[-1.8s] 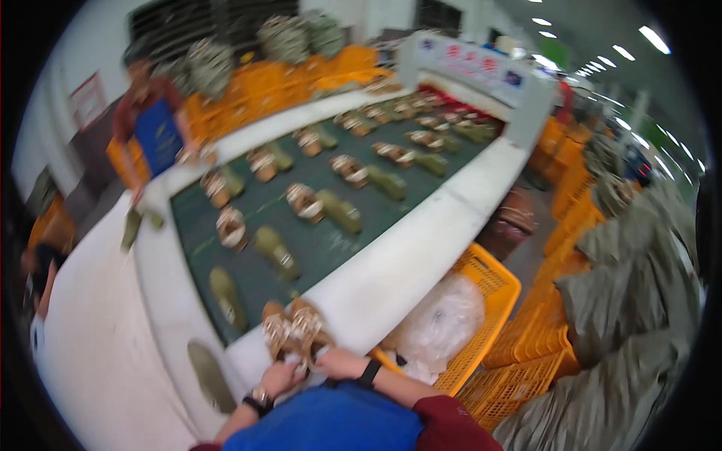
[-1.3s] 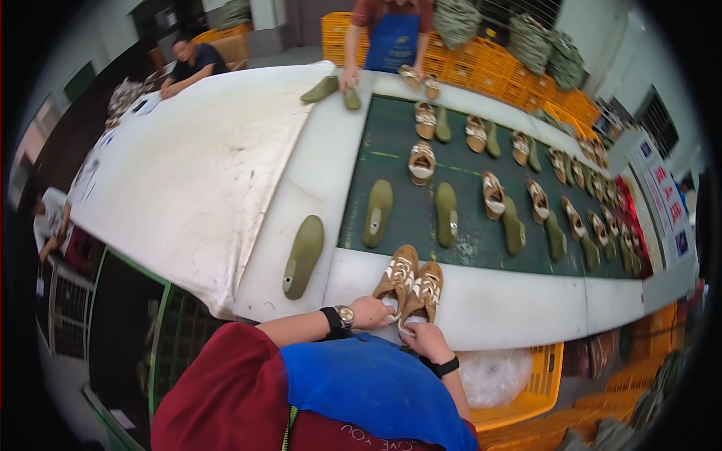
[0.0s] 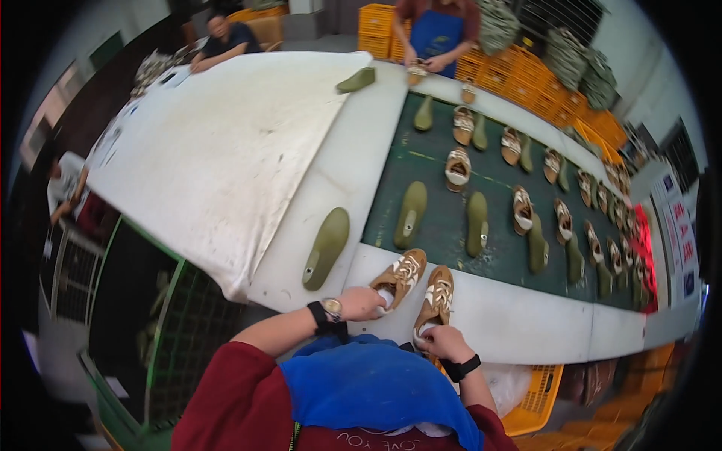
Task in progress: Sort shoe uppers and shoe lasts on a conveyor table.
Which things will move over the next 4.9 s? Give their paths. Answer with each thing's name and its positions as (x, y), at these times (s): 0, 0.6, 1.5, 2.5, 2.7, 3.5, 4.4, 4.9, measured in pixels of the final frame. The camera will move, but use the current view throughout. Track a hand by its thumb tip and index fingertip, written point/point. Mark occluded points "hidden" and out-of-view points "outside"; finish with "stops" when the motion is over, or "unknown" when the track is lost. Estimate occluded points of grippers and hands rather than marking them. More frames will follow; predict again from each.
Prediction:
brown and white shoe upper: (398, 280) (398, 164) (391, 156) (414, 171) stops
brown and white shoe upper: (434, 303) (438, 314) (436, 302) (429, 308) (434, 310) (405, 263) (430, 287) (428, 287)
green shoe last: (326, 248) (326, 248) (326, 248) (328, 265) (366, 280) (370, 322) stops
green shoe last: (411, 214) (411, 214) (396, 208) (422, 227) stops
orange basket with plastic bag: (519, 395) (519, 395) (519, 395) (519, 395) (519, 395) (519, 395) (487, 401) (480, 406)
left hand: (375, 318)/(382, 308) (389, 195)/(390, 188) (385, 185)/(386, 178) (313, 267)/(317, 245) (351, 287)/(358, 263) (396, 284)/(408, 275) (436, 308)/(440, 304) (431, 310)/(437, 304)
right hand: (420, 343)/(424, 339) (431, 333)/(437, 326) (383, 238)/(398, 217) (415, 350)/(434, 321) (414, 346)/(439, 322) (408, 337)/(419, 322) (416, 447)/(411, 447) (397, 442)/(395, 439)

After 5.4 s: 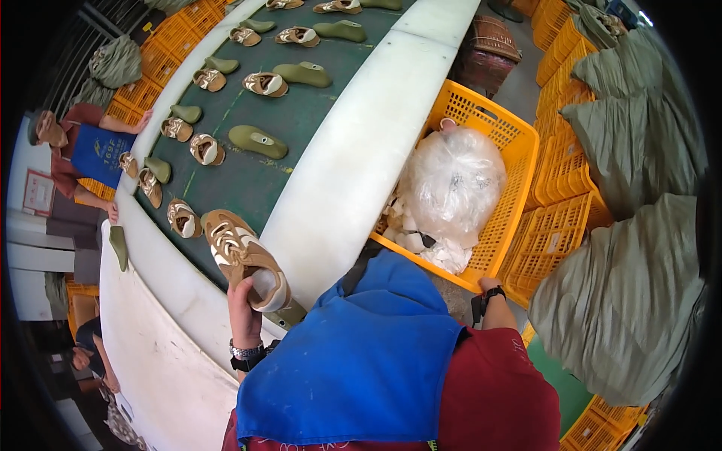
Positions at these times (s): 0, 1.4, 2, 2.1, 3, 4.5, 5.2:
brown and white shoe upper: (245, 259) (218, 298) (253, 325) (254, 325) (251, 337) hidden (239, 338)
green shoe last: (289, 315) (289, 315) (262, 288) (262, 290) (273, 294) (307, 301) (288, 309)
orange basket with plastic bag: (456, 186) (433, 199) stops
left hand: (246, 279)/(248, 261) (215, 319)/(207, 316) (258, 343)/(247, 341) (264, 341)/(245, 343) (260, 351)/(256, 346) outside unknown
right hand: (478, 281)/(482, 279) (250, 329)/(247, 319) (293, 313)/(281, 299) (292, 309)/(280, 299) (281, 285)/(276, 280) (316, 305)/(308, 286) (300, 313)/(293, 296)

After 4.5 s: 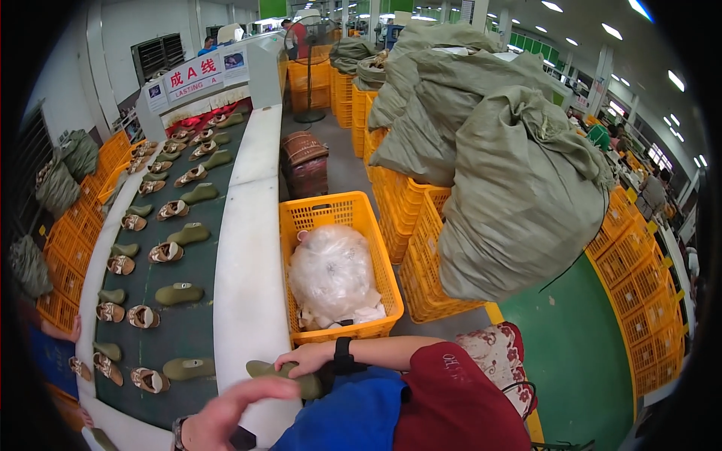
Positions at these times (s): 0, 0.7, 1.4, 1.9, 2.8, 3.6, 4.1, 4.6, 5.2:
brown and white shoe upper: hidden outside outside outside outside (150, 423) (149, 424) (157, 444) hidden
green shoe last: (282, 378) (273, 394) (188, 417) (191, 429) (197, 427) (197, 427) (197, 427) (197, 427) hidden
right hand: (291, 378)/(277, 371) (284, 392)/(271, 386) (202, 418)/(192, 417) (219, 433)/(210, 438) (293, 331)/(287, 330) (318, 327)/(316, 326) (277, 355)/(272, 355) (276, 413)/(275, 420) outside

